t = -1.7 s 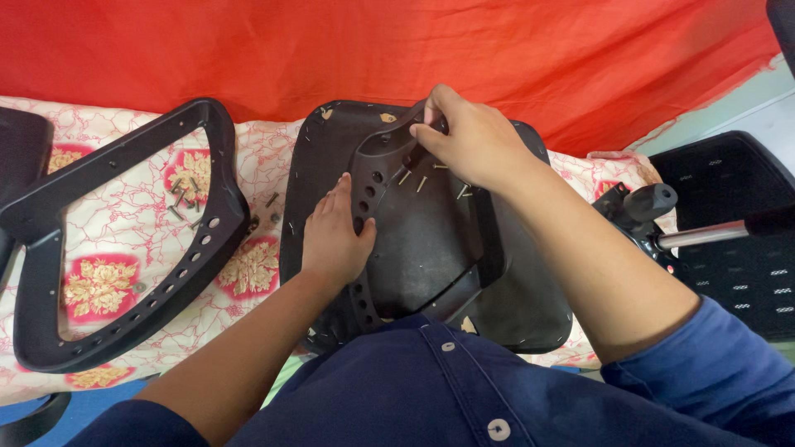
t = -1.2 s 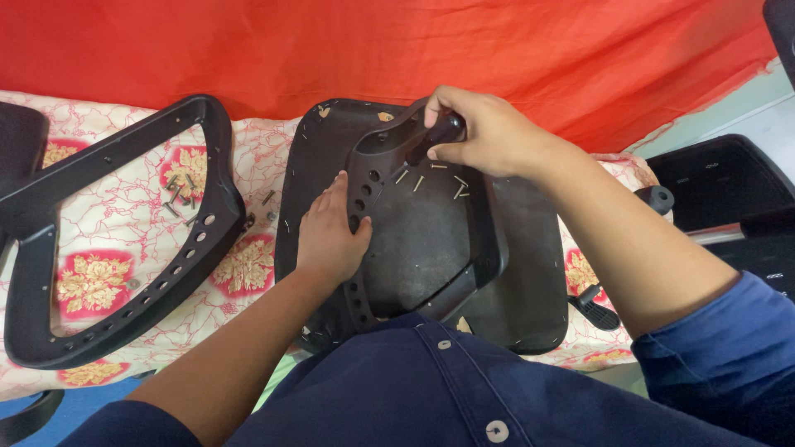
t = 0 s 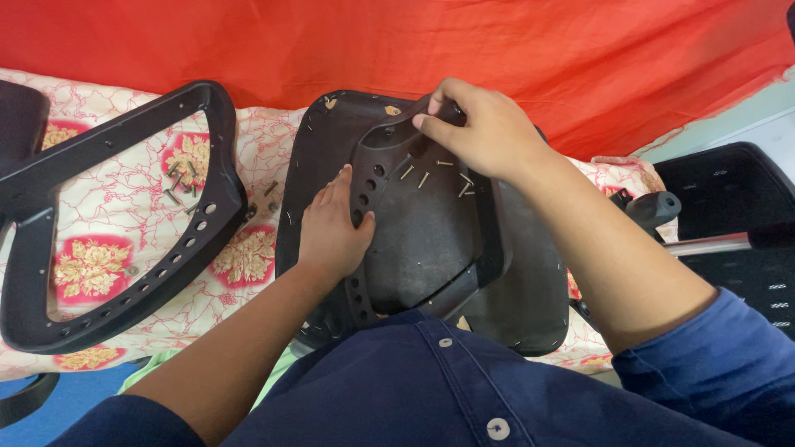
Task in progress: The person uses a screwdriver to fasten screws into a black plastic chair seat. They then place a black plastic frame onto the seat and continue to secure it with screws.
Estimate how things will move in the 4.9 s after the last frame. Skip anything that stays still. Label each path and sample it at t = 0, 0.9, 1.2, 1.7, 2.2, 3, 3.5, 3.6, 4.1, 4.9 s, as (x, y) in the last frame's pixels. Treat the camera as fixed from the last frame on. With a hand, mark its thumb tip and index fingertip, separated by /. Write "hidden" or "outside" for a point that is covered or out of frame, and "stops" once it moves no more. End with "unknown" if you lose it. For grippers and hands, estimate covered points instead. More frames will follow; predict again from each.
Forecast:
left hand: (369, 217)/(342, 165) (369, 217)/(341, 166) (369, 217)/(341, 165) (370, 217)/(343, 165) (370, 217)/(343, 165) (372, 226)/(376, 165) (378, 229)/(378, 203) stops
right hand: (424, 125)/(442, 114) (432, 132)/(449, 104) (435, 128)/(455, 102) (441, 139)/(457, 104) (437, 141)/(452, 104) (437, 114)/(457, 109) (438, 111)/(456, 112) (436, 117)/(456, 100) (444, 126)/(464, 96) (445, 123)/(463, 101)

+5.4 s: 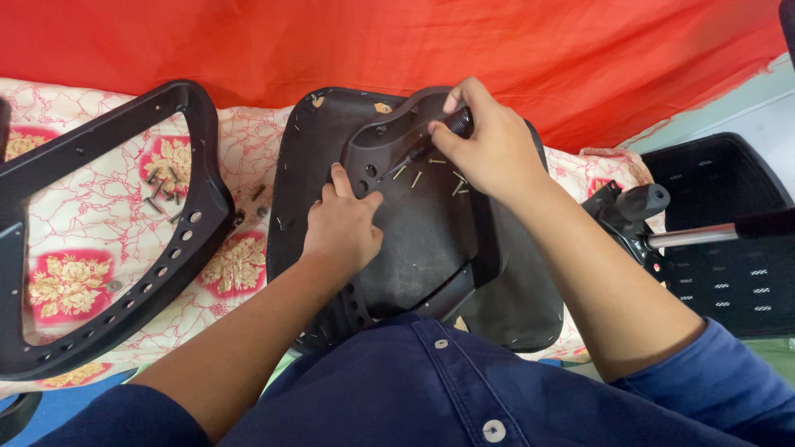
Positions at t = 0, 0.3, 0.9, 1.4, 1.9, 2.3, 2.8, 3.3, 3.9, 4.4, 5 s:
right hand: (434, 131)/(459, 111) (431, 131)/(454, 117) (436, 130)/(457, 120) (446, 123)/(463, 117) (437, 124)/(456, 118) (439, 124)/(457, 120) (434, 143)/(452, 110) (435, 131)/(457, 113) (436, 147)/(444, 106) (443, 110)/(455, 105) (448, 123)/(458, 105)

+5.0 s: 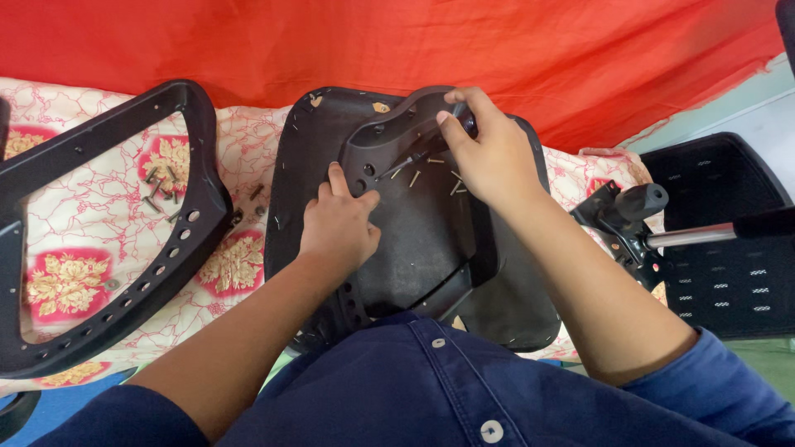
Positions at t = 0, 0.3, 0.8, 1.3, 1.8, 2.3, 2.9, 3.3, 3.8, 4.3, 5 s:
black-handled screwdriver: (422, 148) (421, 150) (418, 148) (418, 148) (423, 151) (439, 164) (455, 179) (466, 154) (476, 104) (471, 101) (456, 94)
left hand: (367, 228)/(368, 203) (367, 227)/(368, 202) (366, 227)/(368, 201) (366, 228)/(367, 203) (366, 227)/(367, 202) (368, 227)/(369, 202) (398, 244)/(398, 203) (401, 251)/(399, 206) (397, 251)/(403, 209) (394, 246)/(401, 206) (371, 214)/(328, 152)
right hand: (445, 121)/(455, 103) (438, 144)/(450, 98) (427, 153)/(445, 105) (432, 147)/(446, 104) (434, 137)/(452, 115) (453, 151)/(469, 132) (466, 169)/(480, 155) (482, 141)/(496, 130) (491, 86)/(510, 77) (485, 82)/(506, 72) (457, 71)/(481, 54)

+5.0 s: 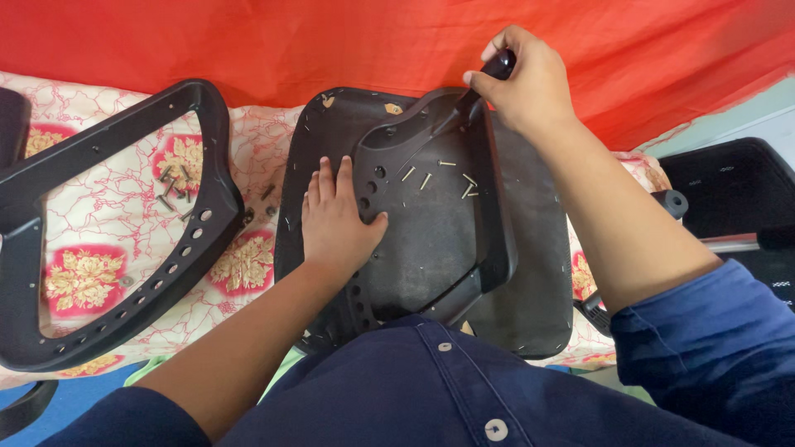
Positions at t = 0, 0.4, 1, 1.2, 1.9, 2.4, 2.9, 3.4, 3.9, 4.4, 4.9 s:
right hand: (470, 78)/(494, 61) (471, 53)/(497, 62) (481, 59)/(491, 63) (474, 58)/(483, 59) (470, 67)/(479, 63) (469, 82)/(484, 59) (476, 72)/(488, 58) (468, 64)/(486, 52) (478, 73)/(489, 57) (474, 55)/(485, 59) (469, 53)/(490, 58)

